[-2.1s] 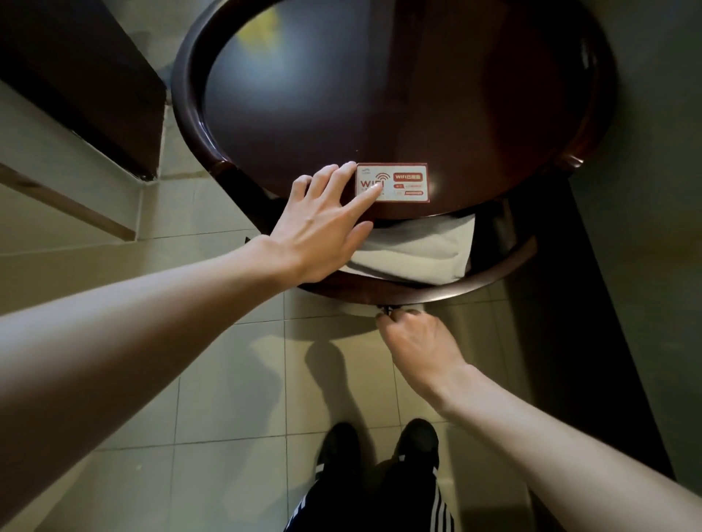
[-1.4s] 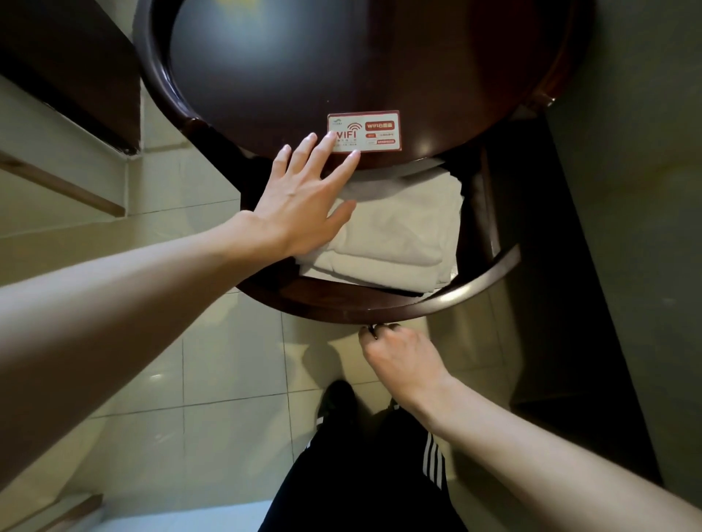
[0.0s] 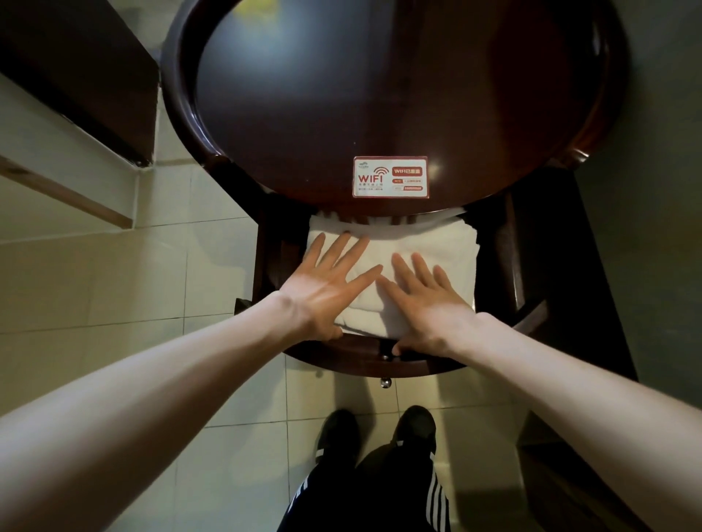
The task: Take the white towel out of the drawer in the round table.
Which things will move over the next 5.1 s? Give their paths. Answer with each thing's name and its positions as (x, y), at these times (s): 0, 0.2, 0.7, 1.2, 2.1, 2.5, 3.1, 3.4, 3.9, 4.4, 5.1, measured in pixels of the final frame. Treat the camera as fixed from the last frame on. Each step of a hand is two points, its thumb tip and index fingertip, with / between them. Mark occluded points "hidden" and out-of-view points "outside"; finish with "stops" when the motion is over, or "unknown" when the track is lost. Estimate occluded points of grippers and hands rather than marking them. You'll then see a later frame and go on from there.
white towel: (391, 269) (391, 269) (387, 263) (386, 268) (387, 263) (385, 261) (385, 273) (384, 287) (387, 286) (386, 287) (389, 277)
left hand: (342, 326)/(380, 258) (346, 338)/(380, 258) (344, 309)/(375, 242) (348, 295)/(376, 256) (353, 304)/(376, 261) (345, 318)/(367, 267) (344, 293)/(365, 235) (374, 338)/(380, 267) (361, 276)/(336, 230) (363, 279)/(342, 257) (361, 266)/(357, 222)
right hand: (393, 346)/(378, 268) (401, 332)/(378, 263) (388, 319)/(388, 247) (386, 332)/(386, 262) (404, 336)/(390, 268) (404, 299)/(395, 277) (413, 275)/(406, 261) (412, 301)/(404, 285) (419, 306)/(403, 290) (425, 312)/(413, 288) (429, 312)/(413, 289)

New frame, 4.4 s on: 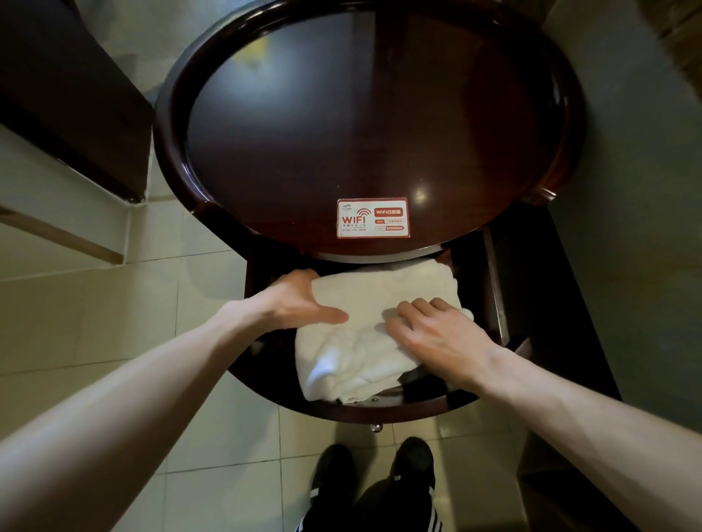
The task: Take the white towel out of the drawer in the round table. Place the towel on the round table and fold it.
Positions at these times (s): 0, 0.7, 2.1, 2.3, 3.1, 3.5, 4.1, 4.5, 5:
white towel: (373, 324) (374, 316) (389, 158) (387, 154) (384, 132) stops
dark wooden drawer with curved front: (378, 404) (378, 404) (378, 404) (378, 404) (378, 404) (378, 404) (368, 351) (371, 351) (371, 328)
left hand: (349, 317)/(329, 294) (345, 308)/(340, 266) (373, 187)/(374, 138) (370, 176)/(366, 125) (371, 183)/(375, 132) (388, 230)/(384, 154) (398, 247)/(388, 159) stops
right hand: (413, 347)/(400, 323) (414, 349)/(398, 327) (440, 175)/(415, 157) (432, 221)/(405, 150) (396, 207)/(391, 135) (404, 280)/(393, 210) (390, 435)/(380, 356) (408, 426)/(384, 350) (411, 380)/(391, 292)

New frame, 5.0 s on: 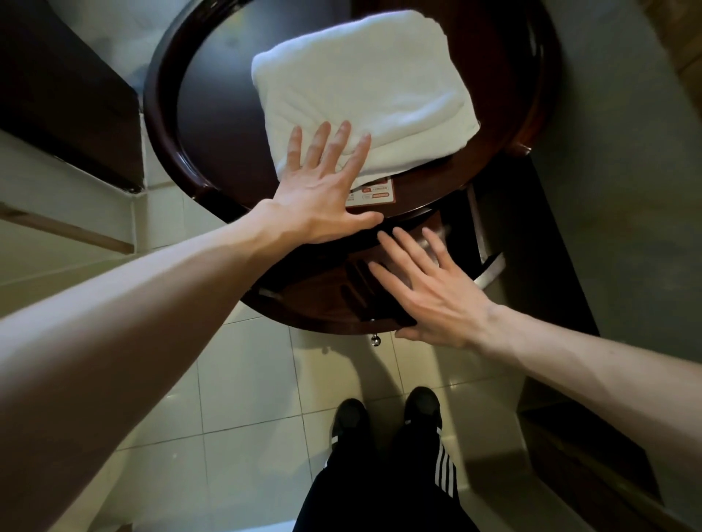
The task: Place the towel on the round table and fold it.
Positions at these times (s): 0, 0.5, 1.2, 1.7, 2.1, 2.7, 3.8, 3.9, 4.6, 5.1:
white towel: (364, 99) (364, 99) (364, 99) (365, 101) (377, 118) (397, 132) (385, 118) (389, 118) (394, 118) (349, 82)
dark wooden drawer with curved front: (362, 287) (364, 248) (371, 231) (358, 237) stops
left hand: (381, 212)/(369, 130) (361, 209)/(368, 130) (360, 214)/(358, 128) (345, 139)/(333, 96) (380, 196)/(361, 140) (321, 138)/(309, 88) (343, 208)/(354, 192) (339, 190)/(343, 153) (367, 182)/(381, 129) (318, 62)/outside
right hand: (406, 332)/(381, 255) (395, 260)/(378, 178) (384, 224)/(374, 140) (364, 157)/(368, 103) (387, 171)/(391, 134) (328, 212)/(334, 157) (400, 168)/(405, 146) (388, 195)/(401, 151) (418, 178)/(413, 156) (430, 33)/outside

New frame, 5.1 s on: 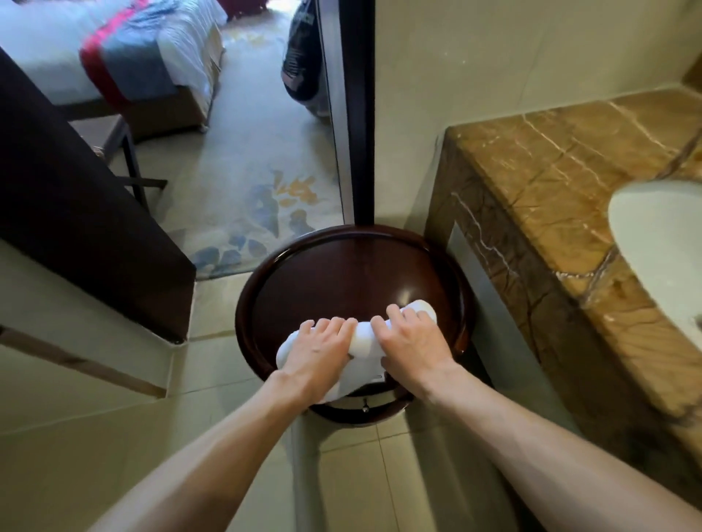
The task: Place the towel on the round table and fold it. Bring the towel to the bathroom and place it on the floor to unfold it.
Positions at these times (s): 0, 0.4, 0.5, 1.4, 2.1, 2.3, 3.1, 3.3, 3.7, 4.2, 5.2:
white towel: (362, 346) (313, 344) (292, 363) (42, 275) outside outside outside outside hidden hidden hidden
left hand: (351, 347)/(357, 315) (301, 376)/(294, 297) (282, 382)/(277, 310) (36, 289)/(10, 222) outside outside unknown
right hand: (393, 348)/(385, 332) (348, 354)/(346, 309) (336, 367)/(331, 316) (125, 262)/(96, 218) outside outside outside outside outside outside outside

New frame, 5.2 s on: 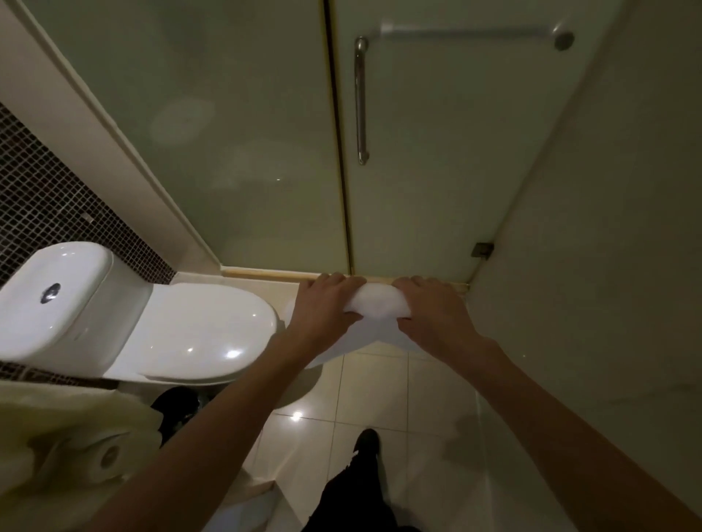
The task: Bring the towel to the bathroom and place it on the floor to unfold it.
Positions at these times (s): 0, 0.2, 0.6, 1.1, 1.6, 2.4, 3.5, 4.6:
white towel: (373, 316) (377, 286) (387, 246) (393, 210) (386, 208) (375, 224) (367, 296) (371, 319)
left hand: (360, 310)/(362, 278) (363, 283)/(368, 255) (374, 245)/(378, 221) (381, 213)/(383, 193) (374, 212)/(375, 193) (363, 231)/(361, 219) (359, 301)/(359, 290) (370, 329)/(370, 314)
right hand: (403, 315)/(395, 286) (408, 292)/(401, 267) (412, 247)/(408, 229) (415, 211)/(409, 198) (406, 211)/(399, 198) (393, 233)/(388, 217) (374, 300)/(371, 290) (373, 335)/(377, 322)

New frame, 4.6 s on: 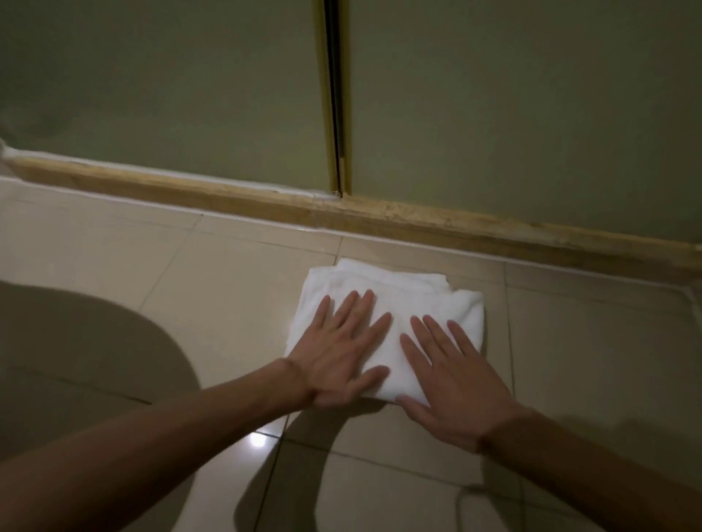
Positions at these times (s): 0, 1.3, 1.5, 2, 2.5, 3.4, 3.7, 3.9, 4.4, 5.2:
white towel: (389, 329) (388, 341) (388, 342) (392, 346) (400, 340) (451, 368) (446, 371) (442, 371) (435, 371) (440, 375)
left hand: (386, 369)/(387, 309) (373, 316)/(381, 257) (377, 318)/(387, 265) (373, 315)/(379, 295) (381, 346)/(395, 314) (470, 360)/(469, 317) (470, 369)/(466, 320) (459, 362)/(458, 317) (447, 362)/(448, 317) (415, 399)/(422, 353)
right hand: (396, 395)/(410, 340) (431, 323)/(445, 294) (443, 320)/(433, 312) (456, 337)/(445, 302) (470, 322)/(462, 312) (604, 409)/(586, 379) (558, 392)/(542, 366) (527, 378)/(535, 330) (536, 409)/(532, 345) (444, 506)/(427, 421)

